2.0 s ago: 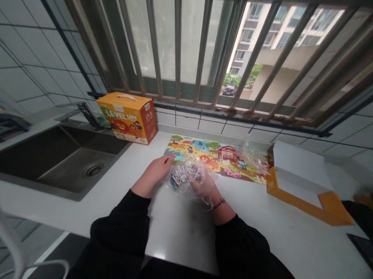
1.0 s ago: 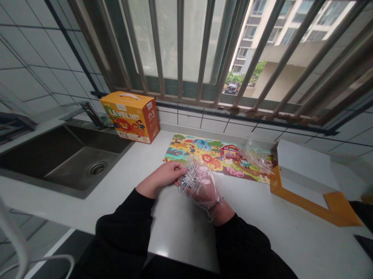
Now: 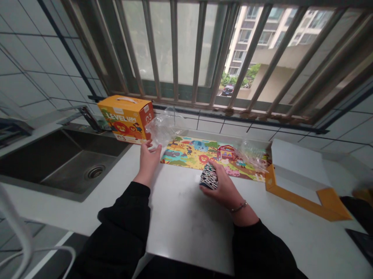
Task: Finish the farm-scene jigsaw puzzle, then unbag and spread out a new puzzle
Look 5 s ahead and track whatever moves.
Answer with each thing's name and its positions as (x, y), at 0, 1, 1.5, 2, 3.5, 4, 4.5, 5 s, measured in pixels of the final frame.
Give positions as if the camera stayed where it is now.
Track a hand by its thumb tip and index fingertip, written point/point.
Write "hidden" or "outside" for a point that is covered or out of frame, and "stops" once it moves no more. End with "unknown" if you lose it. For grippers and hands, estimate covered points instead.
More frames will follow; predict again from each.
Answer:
clear plastic bag: (174, 154) (165, 128) stops
bunch of blue and purple puzzle pieces: (209, 177) (206, 181) (208, 177) (206, 175) (199, 175) (198, 176) (201, 174) (203, 175)
right hand: (203, 186)/(208, 161) (200, 195)/(203, 169) (205, 187)/(209, 165) (202, 189)/(212, 164) (206, 183)/(207, 173) (207, 183)/(207, 168) (210, 179)/(209, 169) (213, 180)/(213, 171)

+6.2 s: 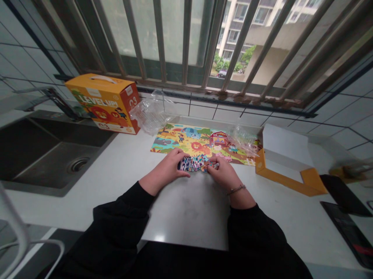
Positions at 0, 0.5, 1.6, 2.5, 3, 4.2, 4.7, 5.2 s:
bunch of blue and purple puzzle pieces: (195, 164) (196, 163) (198, 173) (193, 174) (194, 178) (208, 176) stops
left hand: (189, 176)/(190, 158) (191, 177)/(191, 156) (196, 185)/(199, 167) (181, 185)/(175, 163) (181, 212)/(181, 185) (153, 185)/(150, 170) (180, 223)/(185, 198) (177, 204)/(182, 187)
right hand: (207, 166)/(208, 162) (211, 159)/(210, 157) (198, 179)/(200, 163) (228, 187)/(239, 172) (180, 200)/(178, 180) (179, 220)/(177, 197) (201, 217)/(205, 195) (190, 232)/(183, 212)

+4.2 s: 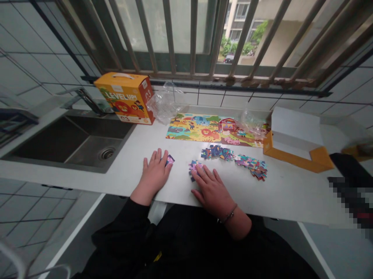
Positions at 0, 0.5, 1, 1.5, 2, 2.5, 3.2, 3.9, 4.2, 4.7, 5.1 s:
bunch of blue and purple puzzle pieces: (217, 155) (217, 156) (217, 156) (217, 155) (216, 154) (211, 154) (210, 151) (209, 151) (209, 151) stops
left hand: (170, 164)/(167, 153) (195, 192)/(198, 173) (192, 178)/(195, 165) (201, 188)/(207, 175) (184, 171)/(186, 159) (193, 160)/(193, 148) (200, 161)/(204, 152) (201, 161)/(205, 153) (198, 158)/(197, 148) (203, 162)/(207, 153) (196, 156)/(197, 149)
right hand: (195, 190)/(192, 172) (213, 187)/(215, 171) (204, 198)/(197, 183) (205, 198)/(199, 187) (202, 191)/(203, 172) (202, 163)/(205, 150) (201, 161)/(205, 149) (210, 163)/(211, 149) (209, 160)/(212, 149) (210, 159)/(216, 148) (207, 160)/(212, 149)

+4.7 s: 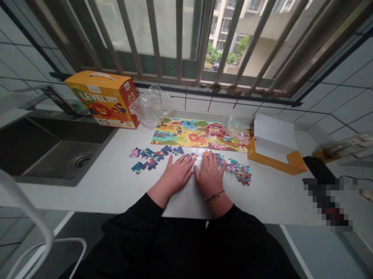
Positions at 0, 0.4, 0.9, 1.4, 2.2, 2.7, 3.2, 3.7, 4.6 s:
bunch of blue and purple puzzle pieces: (195, 157) (193, 157) (193, 158) (194, 157) (194, 159) (191, 160) (189, 158) (187, 157) (185, 158)
left hand: (190, 170)/(194, 160) (182, 164)/(184, 156) (189, 167)/(193, 158) (190, 168)/(193, 158) (188, 168)/(193, 158) (159, 176)/(164, 166) (146, 172)/(148, 162) (178, 181)/(183, 171) (169, 180)/(170, 169)
right hand: (197, 166)/(203, 155) (194, 167)/(199, 155) (194, 169)/(196, 157) (200, 167)/(205, 157) (193, 191)/(194, 178) (186, 189)/(186, 174) (197, 175)/(206, 161) (187, 191)/(191, 175) (202, 181)/(201, 169)

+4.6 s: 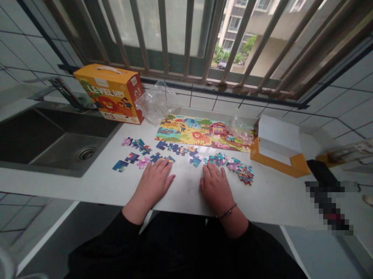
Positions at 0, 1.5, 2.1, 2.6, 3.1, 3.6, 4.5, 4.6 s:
left hand: (172, 176)/(173, 165) (210, 181)/(213, 168) (207, 177)/(207, 165) (205, 170)/(207, 160) (223, 194)/(225, 178) (224, 176)/(225, 165) (215, 184)/(222, 179) (218, 187)/(224, 181)
right hand: (204, 178)/(203, 167) (212, 165)/(214, 157) (210, 167)/(212, 157) (212, 168)/(211, 155) (231, 171)/(231, 161) (237, 166)/(239, 158) (230, 175)/(227, 169) (234, 174)/(232, 167)

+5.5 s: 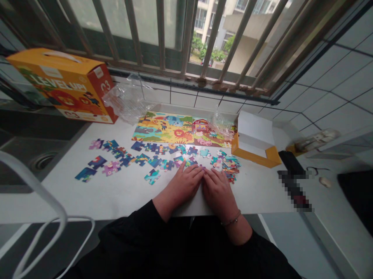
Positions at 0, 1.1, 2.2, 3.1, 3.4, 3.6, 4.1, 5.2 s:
left hand: (199, 180)/(205, 172) (199, 181)/(203, 173) (151, 216)/(168, 206) (161, 211)/(169, 193) (195, 218)/(199, 193) (203, 220)/(207, 193) (191, 211)/(194, 192) (143, 204)/(147, 180)
right hand: (207, 182)/(201, 174) (220, 178)/(218, 169) (200, 216)/(194, 204) (210, 180)/(214, 167) (201, 202)/(202, 183) (209, 198)/(205, 180) (206, 213)/(200, 195) (202, 194)/(214, 181)

